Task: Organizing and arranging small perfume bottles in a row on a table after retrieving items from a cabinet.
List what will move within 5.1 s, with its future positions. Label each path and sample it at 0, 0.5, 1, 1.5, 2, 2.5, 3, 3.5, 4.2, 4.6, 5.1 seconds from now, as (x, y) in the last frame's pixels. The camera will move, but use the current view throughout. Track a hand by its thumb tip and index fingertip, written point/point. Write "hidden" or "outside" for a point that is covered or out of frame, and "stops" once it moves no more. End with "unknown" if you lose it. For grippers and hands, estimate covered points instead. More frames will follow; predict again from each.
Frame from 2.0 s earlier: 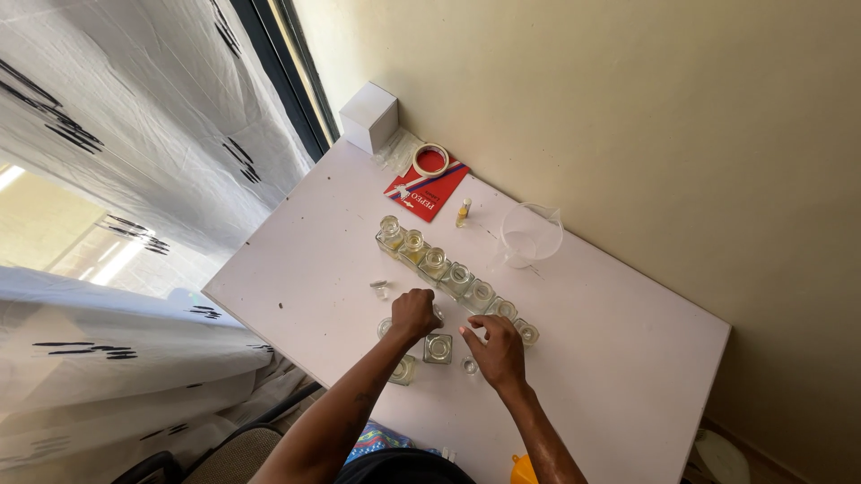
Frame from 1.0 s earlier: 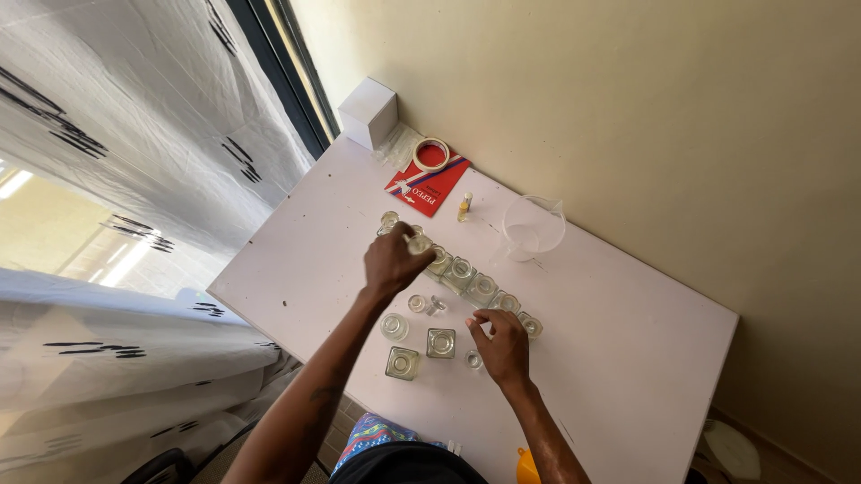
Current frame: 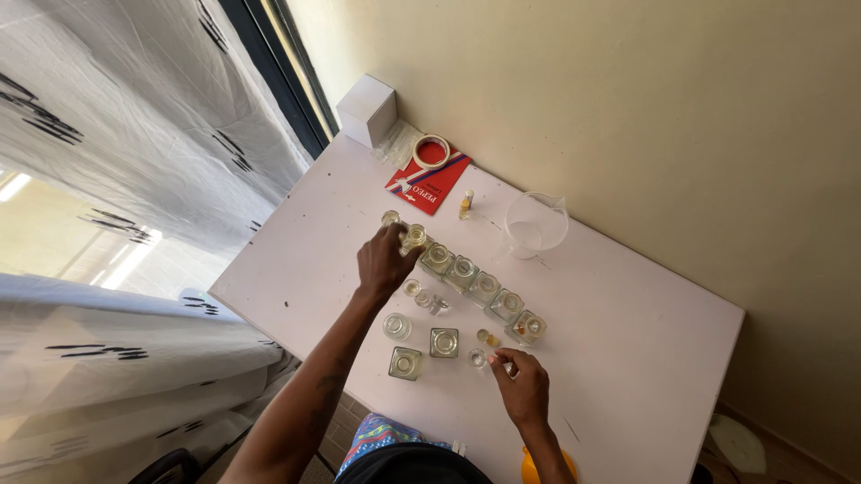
yellow-tinted glass stopper: (414, 234) (420, 229) (413, 228) (366, 264) (371, 276) stops
clear glass stopper: (390, 218) (390, 218) (390, 218) (390, 218) (390, 218) (389, 219) (391, 210) (349, 243) (356, 261) (381, 259) (381, 259)
left hand: (424, 248)/(406, 234) (416, 245)/(420, 223) (420, 240)/(410, 226) (374, 273)/(362, 258) (379, 288)/(370, 267) (381, 236)/(387, 199) (393, 226)/(394, 203) (358, 248)/(348, 237) (363, 265)/(347, 253) (355, 264)/(339, 261) (374, 339)/(366, 334)
right hand: (492, 359)/(496, 353) (504, 368)/(507, 363) (512, 373)/(513, 370) (518, 383)/(519, 382) (521, 386)/(522, 384) (517, 382)/(518, 382) (523, 384)/(523, 384) (520, 382)/(520, 381) (523, 388)/(525, 388) (510, 388)/(519, 374) (513, 373)/(511, 366)

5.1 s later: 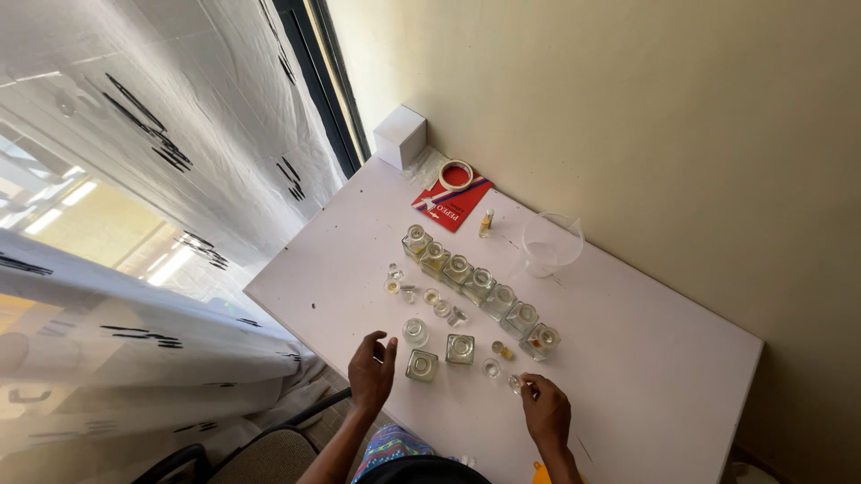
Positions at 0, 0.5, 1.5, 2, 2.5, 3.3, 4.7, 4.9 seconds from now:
orange plastic funnel: (543, 475) (543, 475) (567, 468) (611, 373) (600, 358) stops
square glass bottle with pale liquid: (422, 366) (426, 365) (423, 356) (422, 358) (422, 354) hidden (407, 364) (404, 359)
square clear glass bottle: (460, 348) (460, 348) (460, 348) (460, 348) (460, 348) (460, 348) (492, 386) (497, 386)
clear glass stopper: (517, 383) (556, 364) stops
clear glass stopper: (492, 368) (492, 368) (492, 368) (492, 368) (492, 368) (492, 368) (510, 371) (514, 371)
left hand: (393, 339)/(385, 334) (444, 377)/(424, 349) (438, 370)/(418, 334) (430, 365)/(422, 344) (434, 362)/(420, 344) (473, 365)/(460, 320) (408, 373)/(400, 366) (404, 368)/(397, 361)
right hand: (525, 384)/(523, 378) (546, 454)/(561, 433) (595, 471)/(580, 461) (630, 384)/(628, 375) (615, 362)/(612, 352) (513, 381)/(515, 374) (489, 397)/(500, 373) (497, 400)/(506, 376)

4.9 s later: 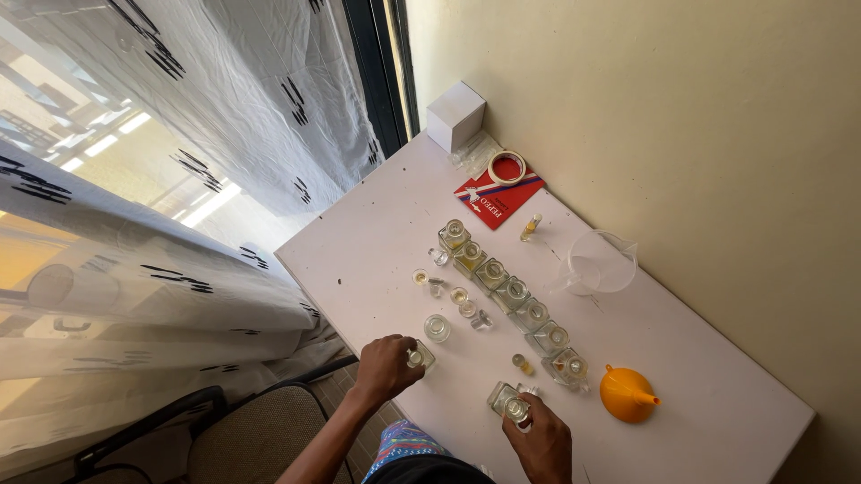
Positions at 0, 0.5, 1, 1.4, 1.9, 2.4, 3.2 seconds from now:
round-topped glass stopper: (517, 410) (517, 407) (518, 408) (515, 410) (527, 412) (596, 417) (566, 429)
left hand: (416, 368)/(411, 358) (430, 376)/(412, 349) (494, 438)/(510, 383) (506, 416)/(513, 388) (511, 427)/(514, 383) (497, 435)/(505, 375) (503, 420)/(506, 385)
right hand: (506, 418)/(520, 396) (499, 412)/(520, 392) (502, 410)/(522, 394) (506, 417)/(515, 390) (518, 421)/(527, 396) (589, 421)/(598, 400) (575, 425)/(572, 430)

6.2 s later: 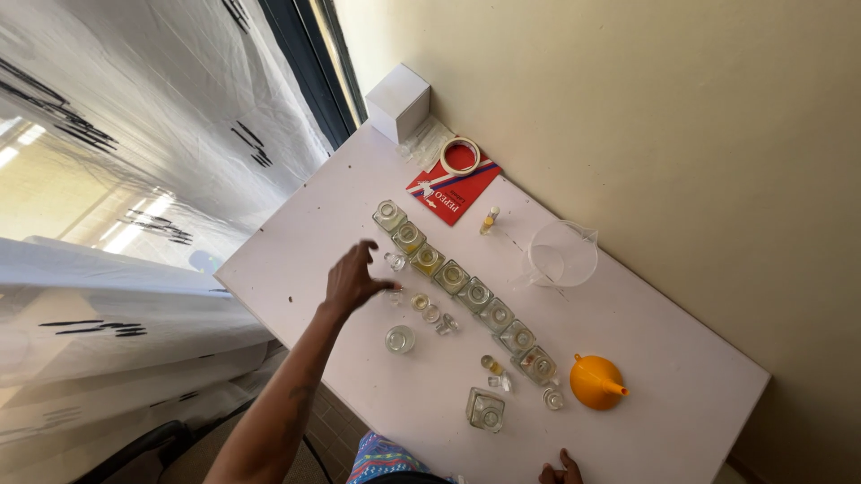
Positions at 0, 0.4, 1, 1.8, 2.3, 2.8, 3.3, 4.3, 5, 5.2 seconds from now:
square clear glass bottle: (486, 410) (486, 410) (486, 410) (486, 410) (486, 410) (486, 410) (476, 388) (469, 338) (470, 366) (489, 392)
round clear glass bottle: (400, 340) (400, 340) (400, 340) (400, 340) (400, 340) (402, 340) (399, 335) (348, 223) (368, 208) (365, 211)
yellow-tinted glass stopper: hidden (375, 281) (382, 249) stops
clear glass stopper: (397, 297) (397, 297) (397, 297) (397, 288) (405, 283) stops
left hand: (395, 287)/(375, 248) (369, 293)/(379, 273) (392, 260)/(377, 240) (400, 297)/(395, 281) (410, 286)/(394, 278) (410, 343)/(401, 316) (407, 354)/(402, 318) (364, 237)/(342, 214) (373, 225)/(361, 195) (371, 237)/(351, 205)

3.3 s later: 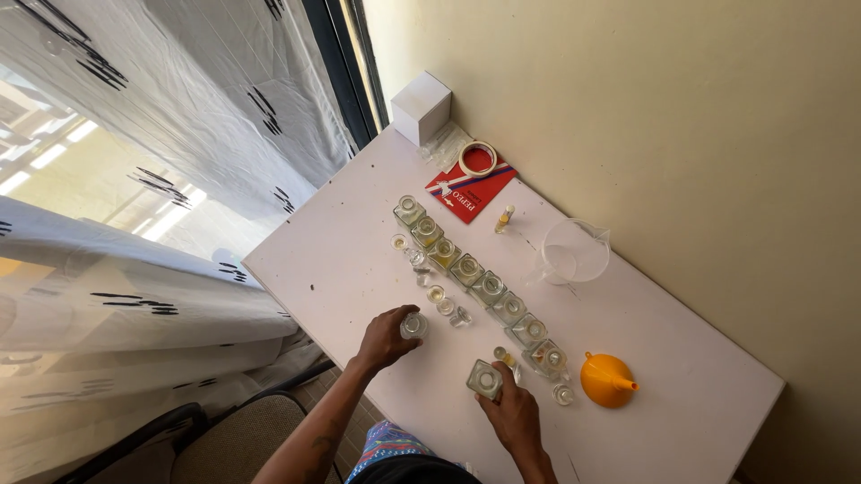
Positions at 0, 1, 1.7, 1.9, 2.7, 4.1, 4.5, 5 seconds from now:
square clear glass bottle: (486, 379) (480, 330) (480, 356) (499, 382) (555, 424) (538, 400) stops
round clear glass bottle: (413, 325) (368, 218) (387, 205) (385, 207) stops
left hand: (420, 343)/(416, 308) (383, 230)/(363, 208) (392, 220)/(382, 192) (389, 231)/(372, 201) (382, 332)/(362, 301) outside outside outside
right hand: (478, 396)/(494, 365) (476, 356)/(502, 322) (472, 377)/(497, 351) (490, 402)/(516, 376) (546, 444)/(575, 421) outside/(482, 465) outside outside

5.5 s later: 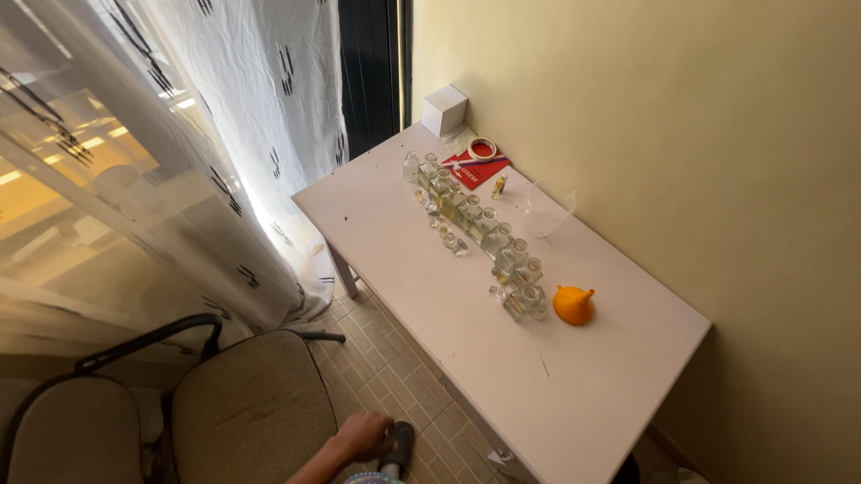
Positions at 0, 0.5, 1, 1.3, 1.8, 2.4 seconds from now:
left hand: (399, 443)/(389, 435) (591, 449)/(582, 429) (652, 444)/(642, 427) (664, 443)/(653, 417) (702, 477)/(685, 431) outside/(722, 470)
right hand: (531, 459)/(526, 455) (627, 451)/(621, 441) (677, 437)/(667, 428) (694, 436)/(681, 429) (760, 483)/(748, 470) outside

